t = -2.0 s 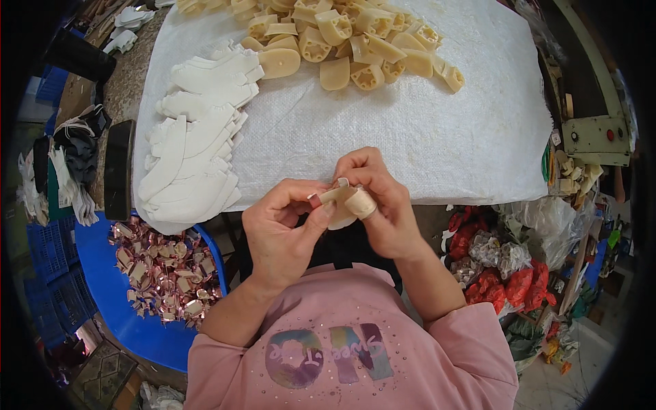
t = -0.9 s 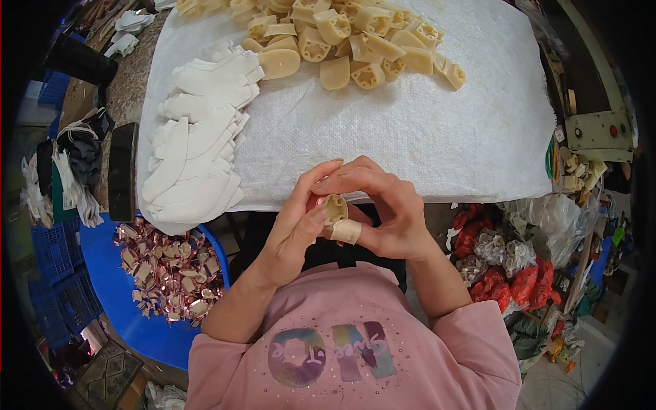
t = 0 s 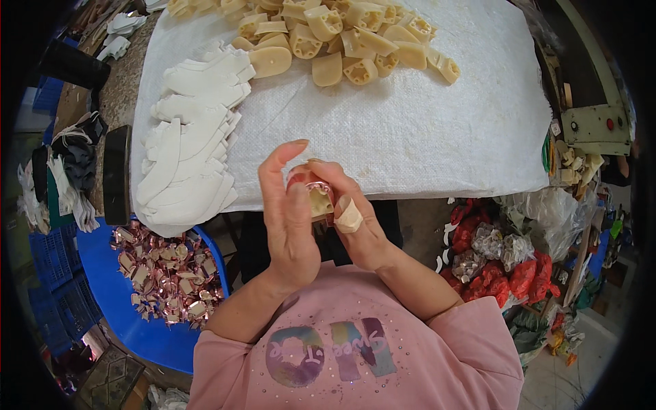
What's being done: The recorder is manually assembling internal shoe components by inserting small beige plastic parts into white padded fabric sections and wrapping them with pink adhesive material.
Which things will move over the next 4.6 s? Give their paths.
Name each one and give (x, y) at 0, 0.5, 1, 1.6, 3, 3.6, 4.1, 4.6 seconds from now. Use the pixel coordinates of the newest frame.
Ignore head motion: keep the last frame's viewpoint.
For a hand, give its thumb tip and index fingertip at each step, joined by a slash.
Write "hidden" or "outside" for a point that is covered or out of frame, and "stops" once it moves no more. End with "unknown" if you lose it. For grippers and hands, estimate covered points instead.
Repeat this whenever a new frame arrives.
beige plastic heel with shiny pink wrap: (318, 200) (314, 186) (332, 201) (338, 223) (325, 202) (315, 189) (313, 181) (308, 180)
left hand: (299, 192)/(298, 153) (285, 192)/(299, 136) (335, 221)/(326, 178) (348, 232)/(332, 202) (335, 212)/(314, 184) (328, 203)/(302, 174) (328, 192)/(304, 161) (323, 193)/(298, 160)
right hand: (334, 204)/(306, 171) (340, 186)/(321, 151) (349, 180)/(342, 178) (356, 197)/(340, 202) (400, 259)/(396, 263) (390, 249)/(386, 252) stops

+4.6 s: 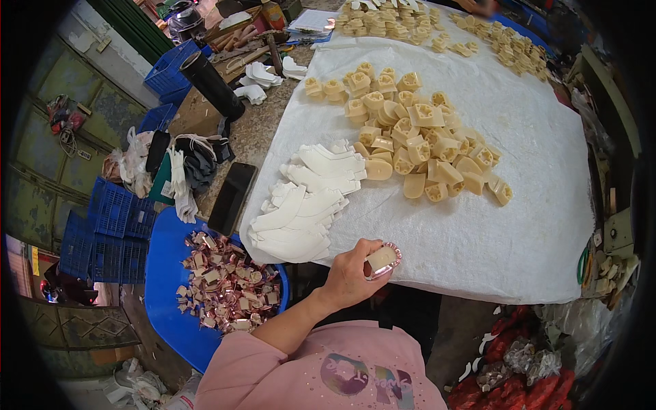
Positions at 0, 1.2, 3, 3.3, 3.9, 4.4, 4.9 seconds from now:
beige plastic heel with shiny pink wrap: (381, 260) (374, 266) (209, 284) hidden hidden hidden hidden
curved white and metallic pink strip: (283, 213) (283, 213) (283, 213) (292, 211) (311, 208) (329, 204) (361, 250)
left hand: (388, 272)/(379, 244) (382, 276)/(371, 251) (218, 289)/(201, 278) (207, 282)/(191, 273) (262, 260)/(258, 244) (301, 270)/(298, 249) (352, 245)/(371, 234)
right hand: (422, 343)/(418, 344) (423, 348)/(421, 347) (442, 331)/(439, 321) (305, 232)/(294, 213) (285, 220)/(282, 214) (332, 226)/(340, 216) (475, 222)/(483, 202)

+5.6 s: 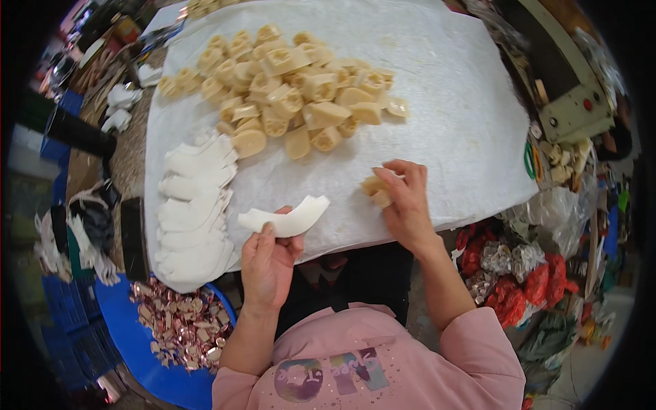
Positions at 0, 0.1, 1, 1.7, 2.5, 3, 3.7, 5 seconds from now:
beige plastic heel block: (374, 187) (377, 189) (300, 248) (297, 234) (302, 254) (279, 241) (313, 251) (311, 249)
curved white and metallic pink strip: (286, 221) (286, 222) (283, 236) (298, 239) (313, 251) (307, 216) (332, 240) (314, 244)
left hand: (268, 225)/(287, 209) (267, 226)/(288, 211) (272, 245)/(295, 225) (282, 245)/(283, 233) (304, 248)/(295, 248) (285, 252)/(278, 254) (307, 264)/(303, 266) (307, 252)/(300, 245)
right hand: (395, 195)/(381, 169) (394, 201)/(383, 176) (317, 246)/(304, 240) (323, 247)/(310, 240) (327, 261)/(309, 257) (311, 266)/(297, 252) (341, 245)/(318, 239) (317, 251)/(306, 231)

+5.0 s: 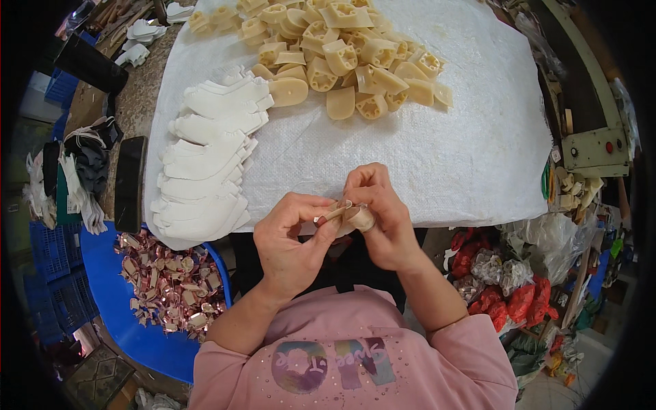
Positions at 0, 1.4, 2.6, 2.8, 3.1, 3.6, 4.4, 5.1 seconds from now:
beige plastic heel block: (339, 217) (329, 229) (321, 218) (328, 225) (337, 241) (324, 219) (328, 213) (331, 220)
curved white and metallic pink strip: (328, 214) (325, 211) (315, 200) (322, 205) (321, 224) (313, 206) (327, 213) (322, 238)
left hand: (334, 220)/(328, 212) (317, 228)/(319, 180) (279, 202)/(307, 161) (288, 211)/(316, 167) (323, 230)/(324, 179) (319, 216)/(315, 172) (348, 253)/(313, 172) (334, 228)/(329, 196)
right hand: (345, 221)/(339, 197) (341, 230)/(337, 197) (356, 204)/(317, 187) (356, 195)/(321, 185) (328, 216)/(320, 213) (340, 223)/(315, 198) (333, 216)/(334, 196) (340, 199)/(338, 202)

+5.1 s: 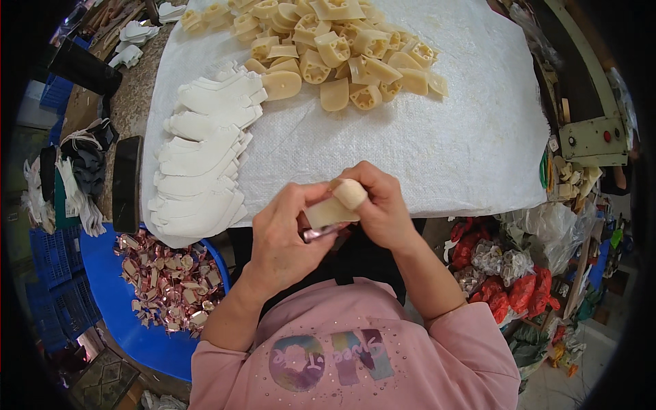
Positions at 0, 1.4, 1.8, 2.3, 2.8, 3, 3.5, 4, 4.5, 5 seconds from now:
beige plastic heel block: (328, 214) (194, 241) hidden hidden hidden hidden hidden hidden hidden hidden
curved white and metallic pink strip: (320, 233) (200, 231) hidden hidden hidden hidden hidden hidden hidden hidden
beige plastic heel block: (437, 83) (437, 83) (437, 83) (437, 83) (437, 83) (437, 83) (437, 83) (406, 138) (354, 205) (323, 218)
curved white and metallic pink strip: (195, 222) (195, 222) (195, 222) (181, 225) (207, 222) (307, 184) (287, 192) (290, 184) (295, 192) (285, 201)
left hand: (332, 222)/(325, 190) (207, 240)/(178, 228) (154, 265)/(134, 253) (185, 236)/(171, 213) (183, 243)/(173, 212) (176, 240)/(168, 213) (281, 194)/(300, 181) (278, 185)/(298, 169) (277, 191)/(303, 173) (290, 205)/(318, 184)
right hand: (336, 193)/(335, 195) (299, 200)/(284, 173) (245, 215)/(223, 200) (194, 224)/(180, 213) (232, 208)/(226, 205) (317, 167)/(324, 161) (440, 99)/(444, 94) (413, 143)/(413, 126) (355, 209)/(366, 179) (334, 213)/(335, 204)

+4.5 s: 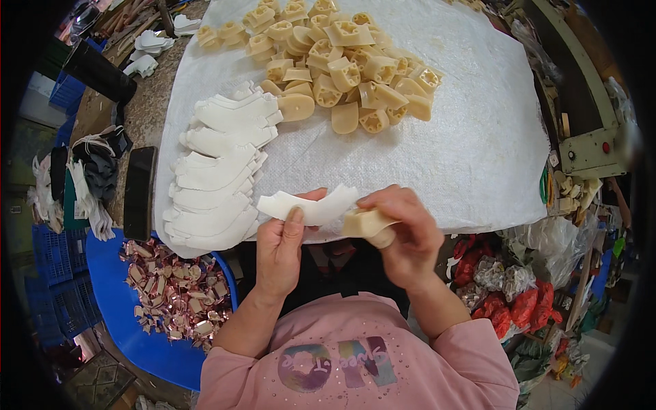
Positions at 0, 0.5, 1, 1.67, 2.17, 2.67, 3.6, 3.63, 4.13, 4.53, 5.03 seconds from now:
beige plastic heel block: (365, 222) (336, 233) (335, 222) (333, 221) (323, 218) (312, 215) (329, 229) (329, 229) (346, 242) (336, 228) (342, 232)
curved white and metallic pink strip: (309, 209) (300, 217) (309, 215) (325, 233) (327, 217) (330, 199) (339, 238) (339, 238) (344, 231) (339, 222) (335, 223)
left hand: (292, 207)/(316, 191) (304, 221)/(330, 202) (300, 222)/(317, 206) (320, 234)/(323, 215) (348, 236)/(333, 235) (306, 231)/(307, 228) (330, 244)/(330, 245) (328, 242)/(327, 243) (335, 248)/(330, 256) (333, 235)/(325, 232) (339, 231)/(333, 224)
right hand: (364, 226)/(375, 199) (344, 230)/(347, 221) (345, 227)/(345, 219) (348, 229)/(339, 219) (353, 248)/(338, 238) (344, 237)/(344, 220) (363, 224)/(343, 222) (360, 224)/(341, 219) (347, 251)/(333, 216) (359, 223)/(346, 184) (348, 224)/(347, 217)

